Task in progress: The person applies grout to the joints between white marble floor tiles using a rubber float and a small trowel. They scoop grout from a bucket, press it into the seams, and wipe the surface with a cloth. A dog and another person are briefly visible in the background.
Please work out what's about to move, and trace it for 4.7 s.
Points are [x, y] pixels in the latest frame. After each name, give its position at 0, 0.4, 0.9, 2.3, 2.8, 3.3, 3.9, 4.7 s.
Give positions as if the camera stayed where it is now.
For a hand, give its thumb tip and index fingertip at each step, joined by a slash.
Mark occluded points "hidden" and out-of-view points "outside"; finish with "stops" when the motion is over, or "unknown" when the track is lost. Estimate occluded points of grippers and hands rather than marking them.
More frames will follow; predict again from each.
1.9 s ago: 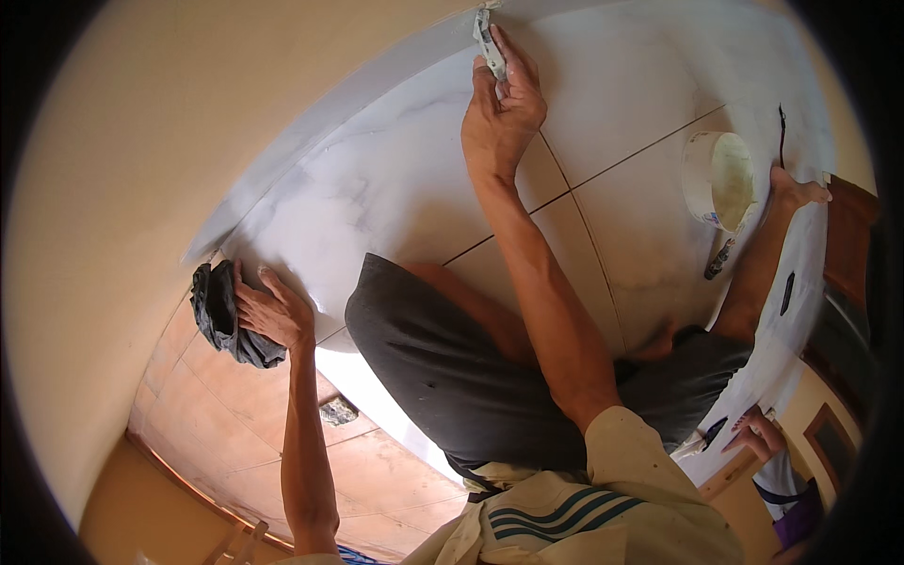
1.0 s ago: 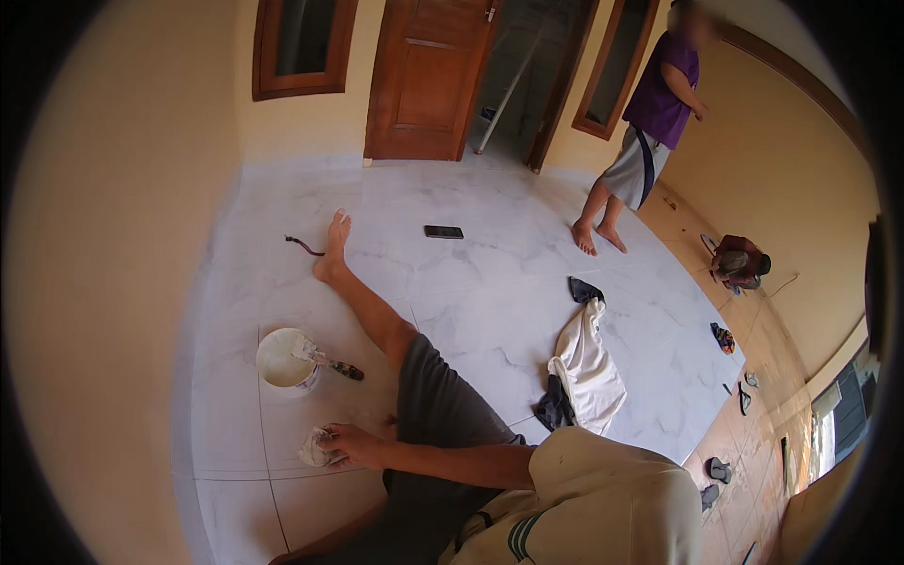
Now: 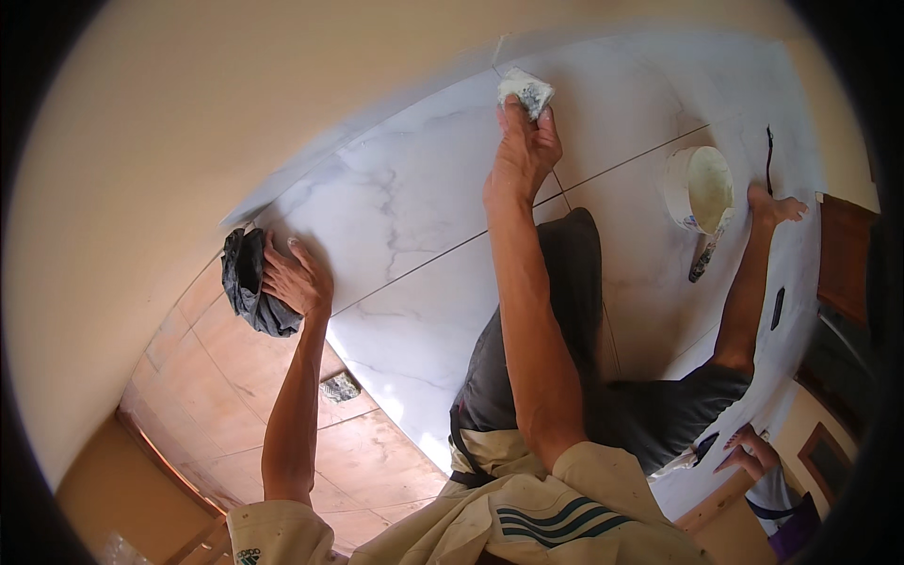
small grout-covered rubber float: [525, 92] [502, 69] [503, 65] [475, 75] [518, 85] [479, 83] [542, 64] [480, 72]
right hand: [514, 96]/[517, 86] [492, 73]/[508, 60] [487, 71]/[512, 58] [477, 85]/[488, 62] [502, 86]/[499, 83] [483, 85]/[481, 81] [535, 72]/[538, 68] [482, 81]/[491, 70]

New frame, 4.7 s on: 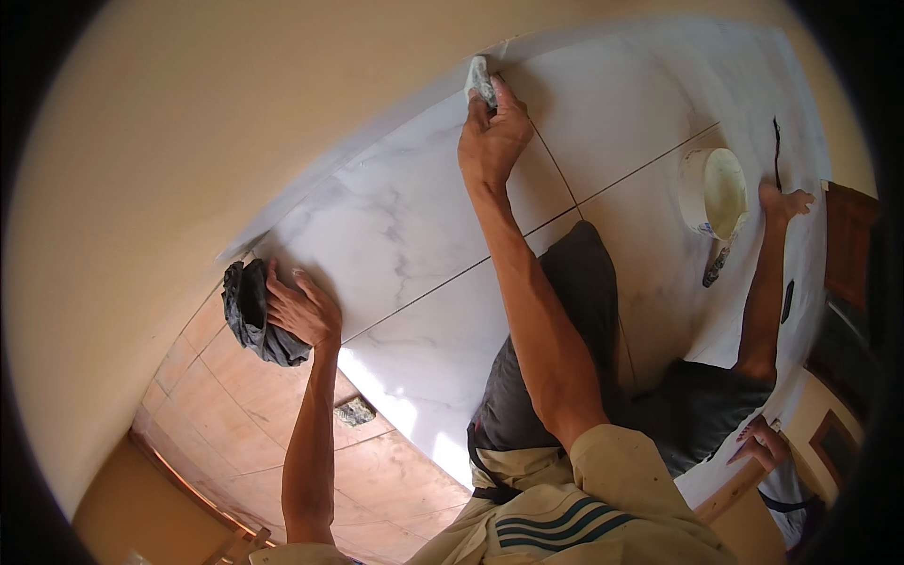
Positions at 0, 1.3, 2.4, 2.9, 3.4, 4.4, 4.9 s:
small grout-covered rubber float: [480, 82] [566, 56] [533, 67] [590, 51] [613, 49] [438, 123] [551, 70]
right hand: [482, 93]/[492, 80] [577, 75]/[570, 59] [547, 84]/[537, 67] [594, 65]/[582, 45] [614, 61]/[613, 44] [480, 120]/[464, 107] [538, 76]/[549, 72]

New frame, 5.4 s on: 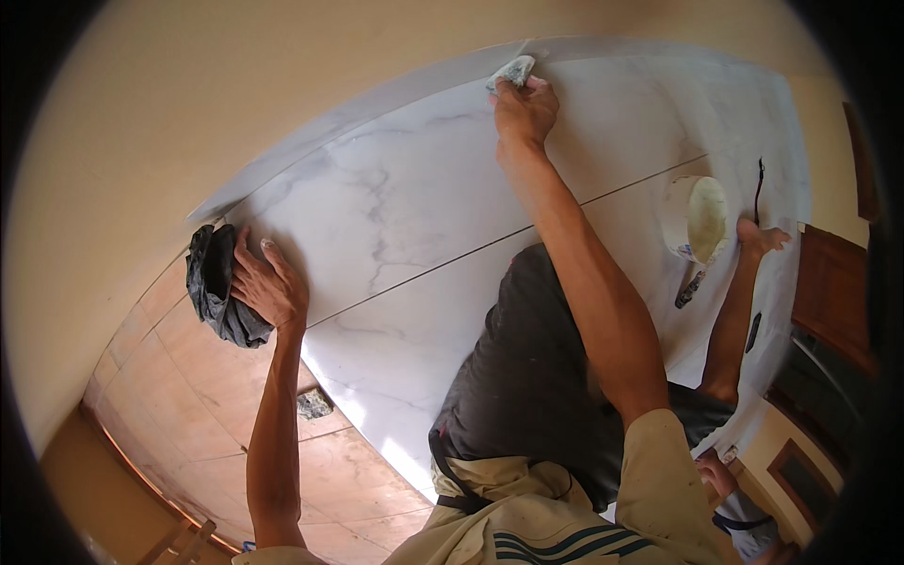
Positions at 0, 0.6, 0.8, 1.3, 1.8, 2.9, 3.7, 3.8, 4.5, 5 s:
small grout-covered rubber float: [511, 73] [475, 81] [519, 89] [514, 78] [598, 253] [651, 338] [677, 355] [673, 350] [655, 371] [653, 360]
small trowel with black and orange handle: [692, 282] [692, 282] [692, 282] [692, 282] [692, 282] [700, 250] [670, 380] [670, 380] [674, 405] [679, 411]
left hand: [267, 245]/[239, 235] [265, 247]/[239, 237] [265, 248]/[238, 236] [268, 243]/[238, 234] [253, 241]/[230, 234] [636, 362]/[641, 339] [652, 384]/[663, 340] [648, 385]/[660, 343] [624, 381]/[674, 356] [604, 379]/[666, 366]
right hand: [498, 81]/[511, 79] [478, 93]/[484, 83] [510, 93]/[513, 86] [498, 84]/[504, 81] [603, 275]/[594, 249] [675, 257]/[701, 248] [678, 394]/[670, 366] [677, 395]/[669, 367] [680, 414]/[666, 389] [684, 417]/[670, 390]

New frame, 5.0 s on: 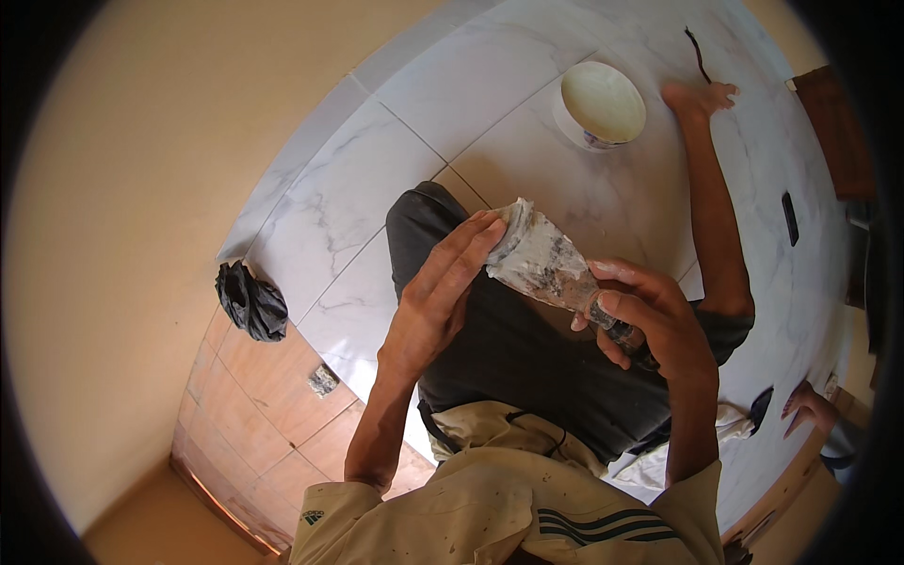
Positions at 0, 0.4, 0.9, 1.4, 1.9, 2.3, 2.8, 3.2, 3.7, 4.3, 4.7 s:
small grout-covered rubber float: [504, 230] [491, 252] [486, 256] [515, 201] [554, 160] [677, 146] [683, 94] [625, 58] [592, 62] [574, 90] [631, 49]
small trowel with black and orange handle: [562, 277] [576, 238] [552, 234] [616, 119] [492, 70] stops
small white grout bucket: [600, 106] [600, 106] [600, 106] [600, 106] [600, 106] [606, 105] [577, 102] [449, 65] [450, 56] stops
left hand: [469, 269]/[498, 225] [464, 271]/[471, 227] [466, 269]/[472, 223] [505, 229]/[497, 192] [552, 192]/[531, 166] [585, 115]/[560, 99] [536, 100]/[530, 90] [415, 87]/[411, 83] [410, 83]/[396, 84] [417, 82]/[396, 89] [421, 88]/[410, 99]
right hand: [606, 295]/[583, 270] [621, 286]/[605, 245] [610, 265]/[573, 238] [663, 137]/[654, 116] [575, 186]/[558, 172] [697, 160]/[674, 142] [696, 101]/[684, 88] [628, 61]/[623, 58] [595, 71]/[590, 56] [582, 92]/[579, 82] [626, 45]/[630, 37]

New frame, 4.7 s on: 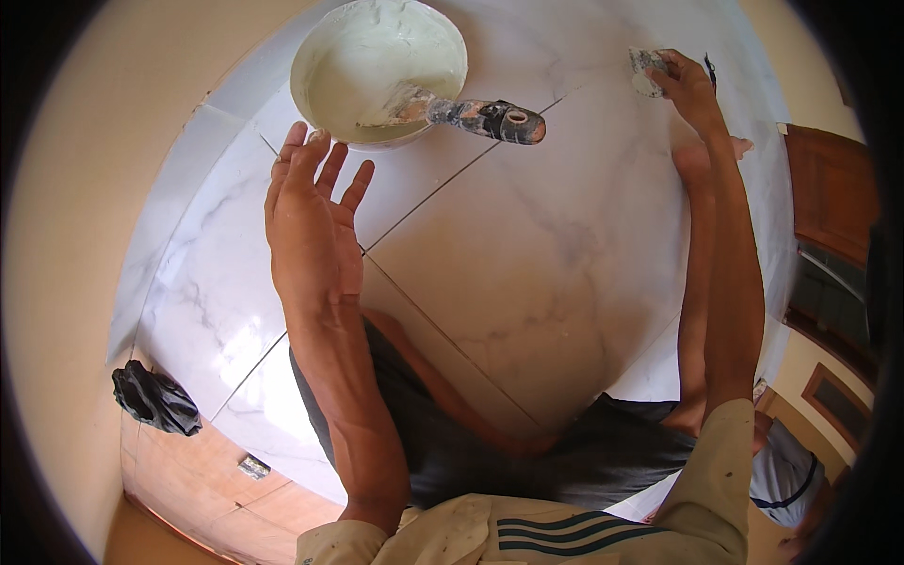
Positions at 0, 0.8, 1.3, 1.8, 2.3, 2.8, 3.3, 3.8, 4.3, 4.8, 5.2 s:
small grout-covered rubber float: [648, 72] [586, 92] [550, 104] [610, 101] [630, 60] [638, 91] [551, 112] [512, 149] [461, 215] [418, 228] [444, 222]
small white grout bucket: [379, 72] [379, 72] [379, 72] [379, 72] [379, 72] [379, 72] [379, 72] [374, 71] [385, 64] [378, 69] [399, 53]
left hand: [319, 138]/[307, 132] [319, 142]/[327, 140] [325, 148]/[331, 144] [319, 153]/[330, 145] [322, 149]/[331, 144] [343, 145]/[347, 141] [326, 147]/[335, 143] [346, 128]/[344, 136] [345, 131]/[356, 133] [317, 139]/[325, 130] [308, 136]/[317, 132]
right hand: [646, 68]/[649, 55] [594, 111]/[588, 82] [557, 121]/[555, 99] [628, 101]/[617, 97] [637, 69]/[635, 50] [640, 91]/[641, 82] [550, 144]/[536, 118] [515, 160]/[503, 136] [495, 225]/[469, 207] [446, 241]/[429, 216] [502, 170]/[501, 148]

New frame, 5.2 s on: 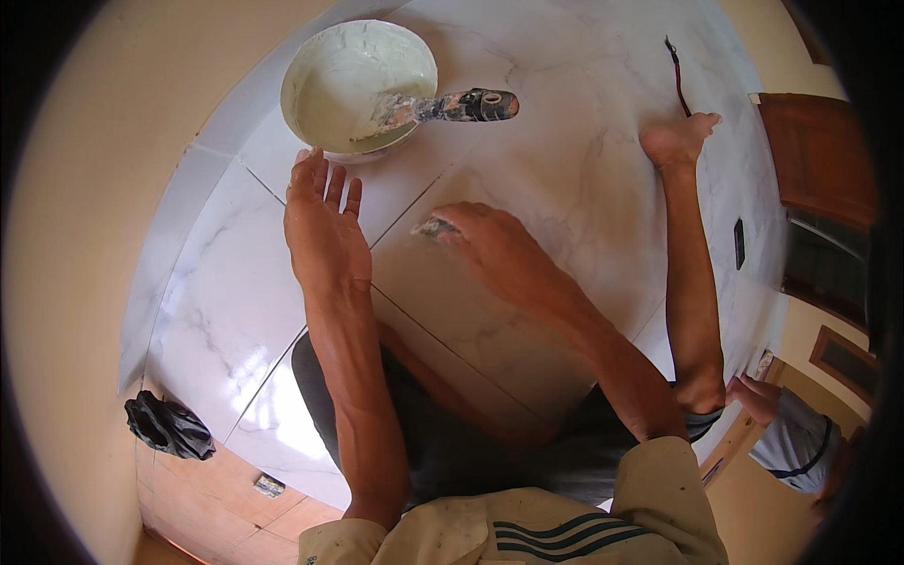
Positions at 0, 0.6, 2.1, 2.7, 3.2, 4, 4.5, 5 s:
small grout-covered rubber float: [434, 229] [634, 69] [321, 145] [419, 164] [364, 155] [388, 171] [378, 141] [568, 164]
small trowel with black and orange handle: [442, 107] [442, 107] [424, 106] [408, 58] [474, 69] [507, 162] [424, 73] [438, 77]
left hand: [303, 158]/[310, 152] [316, 163]/[320, 156] [321, 185]/[301, 157] [409, 183]/[388, 147] [355, 182]/[347, 146] [367, 197]/[366, 135] [360, 187]/[339, 128] [400, 189]/[380, 160]
right hand: [485, 176]/[482, 156] [635, 67]/[637, 57] [440, 119]/[434, 75] [450, 73]/[422, 56] [523, 61]/[510, 68] [564, 193]/[541, 146] [453, 66]/[441, 40] [580, 179]/[571, 153]

